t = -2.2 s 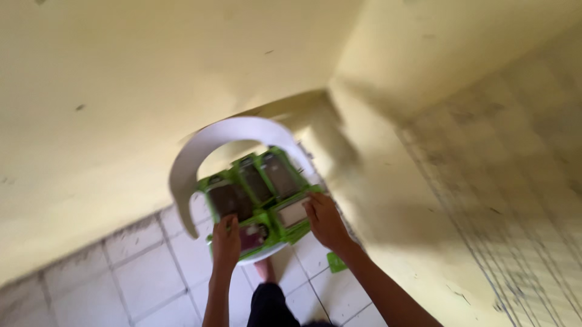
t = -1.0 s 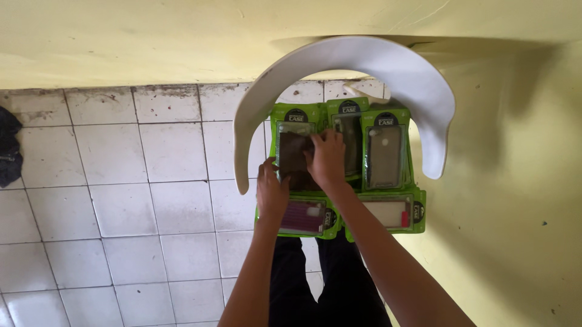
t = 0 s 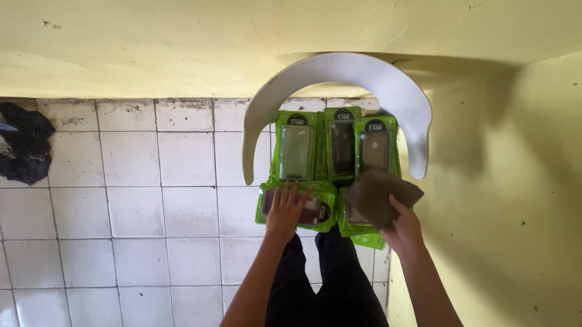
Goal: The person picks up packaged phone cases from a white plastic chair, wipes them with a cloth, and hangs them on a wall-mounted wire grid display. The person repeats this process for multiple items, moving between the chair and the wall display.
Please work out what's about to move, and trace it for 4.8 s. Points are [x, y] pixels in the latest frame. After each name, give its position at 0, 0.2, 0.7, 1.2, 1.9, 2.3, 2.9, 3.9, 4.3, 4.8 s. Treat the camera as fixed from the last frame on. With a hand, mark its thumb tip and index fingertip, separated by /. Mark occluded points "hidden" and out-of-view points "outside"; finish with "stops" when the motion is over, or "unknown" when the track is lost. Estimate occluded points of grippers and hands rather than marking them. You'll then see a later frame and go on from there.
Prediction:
dark brown cloth: [382, 196] [382, 207] [408, 230] outside outside outside outside [339, 219] [337, 207] [336, 212]
maroon phone case in green package: [296, 207] [301, 208] [320, 227] outside outside outside outside [241, 255] [260, 246] [274, 233]
left hand: [292, 217]/[310, 185] [300, 228]/[311, 188] [326, 244]/[309, 197] outside/[367, 313] outside outside outside [215, 233]/[235, 222] [242, 220]/[255, 212] [257, 207]/[270, 205]
right hand: [393, 197]/[388, 189] [394, 206]/[389, 198] [406, 228]/[408, 212] outside outside outside outside [346, 214]/[358, 206] [317, 215]/[337, 194] [317, 237]/[335, 220]

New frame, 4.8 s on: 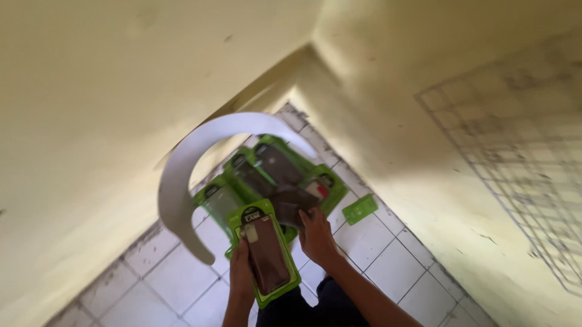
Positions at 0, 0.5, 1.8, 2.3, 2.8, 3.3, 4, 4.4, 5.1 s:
dark brown cloth: [292, 205] [286, 213] [286, 213] [286, 213] [286, 213] [286, 213] [289, 241] [283, 237] [294, 247]
maroon phone case in green package: [265, 253] [406, 279] hidden hidden hidden hidden hidden hidden hidden
maroon phone case in green package: [260, 250] [260, 250] [260, 250] [260, 250] [260, 250] [260, 250] [260, 250] [242, 278] outside
left hand: [240, 244]/[252, 238] [391, 257]/[392, 253] unknown
right hand: [300, 235]/[303, 213] [456, 299]/[459, 272] unknown

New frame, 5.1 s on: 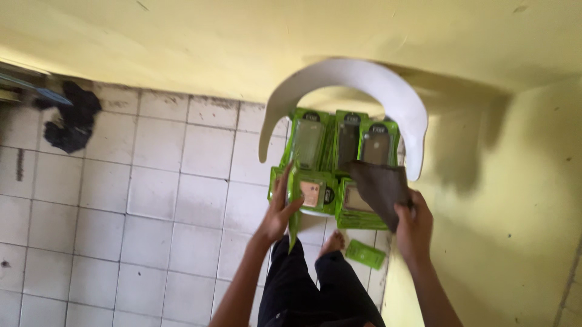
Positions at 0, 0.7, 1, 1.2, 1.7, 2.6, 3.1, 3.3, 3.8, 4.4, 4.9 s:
dark brown cloth: [382, 189] outside [401, 318] [409, 311] outside outside outside outside outside outside [320, 248]
maroon phone case in green package: [293, 203] outside outside outside outside outside outside outside outside outside [188, 276]
left hand: [303, 201]/[289, 165] [294, 282]/[337, 230] [307, 313]/[298, 260] [310, 316]/[298, 281] outside/[327, 320] [255, 315]/[285, 303] outside/[222, 317] outside/[248, 323] outside outside [185, 270]/[183, 262]
right hand: [398, 204]/[401, 190] outside/[343, 314] [381, 304]/[375, 283] [384, 299]/[377, 274] outside outside outside/[265, 325] outside outside outside [329, 239]/[334, 231]

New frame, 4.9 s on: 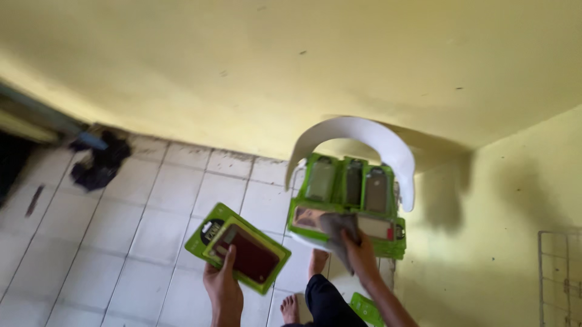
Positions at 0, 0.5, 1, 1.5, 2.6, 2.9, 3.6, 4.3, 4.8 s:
dark brown cloth: [340, 233] [357, 198] hidden hidden hidden hidden hidden [343, 198] [352, 180]
maroon phone case in green package: [239, 249] [275, 222] [318, 221] hidden hidden hidden hidden hidden hidden
left hand: [231, 250]/[227, 246] [273, 213]/[270, 209] [330, 225]/[329, 210] unknown
right hand: [344, 233]/[346, 231] [354, 219]/[356, 193] [350, 250]/[365, 242] outside unknown

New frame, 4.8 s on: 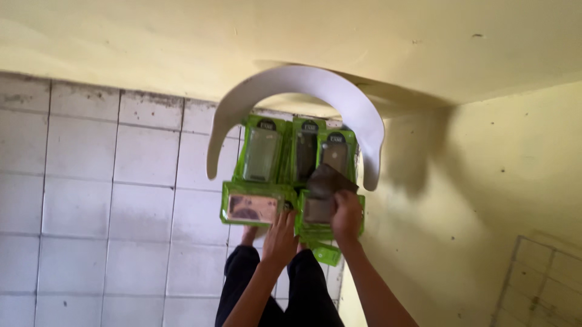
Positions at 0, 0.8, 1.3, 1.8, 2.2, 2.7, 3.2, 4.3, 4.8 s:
dark brown cloth: [329, 183] [369, 214] [414, 247] outside outside outside outside outside [263, 285]
white phone case with red sticker in green package: [323, 211] [315, 197] [359, 235] outside outside outside outside outside [140, 315]
left hand: [298, 238]/[295, 212] [301, 208]/[314, 175] [359, 285]/[349, 245] outside outside outside outside outside outside/[117, 292]
right hand: [334, 199]/[337, 196] [391, 207]/[377, 204] [417, 235]/[399, 210] outside outside outside outside outside [281, 274]/[279, 262]

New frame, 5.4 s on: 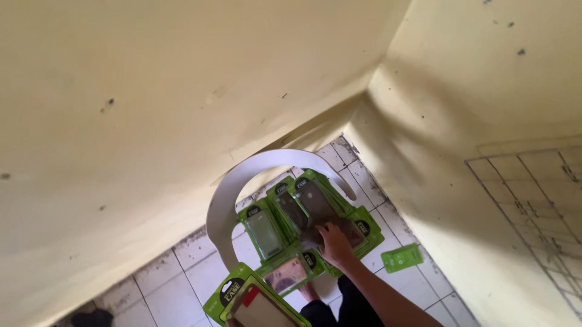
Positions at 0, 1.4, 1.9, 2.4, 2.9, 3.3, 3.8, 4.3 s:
dark brown cloth: [326, 234] hidden hidden hidden hidden hidden [378, 288] [350, 244]
white phone case with red sticker in green package: [256, 307] outside hidden hidden hidden hidden hidden hidden
left hand: [223, 299]/[232, 287] outside unknown
right hand: [321, 246]/[318, 225] outside unknown

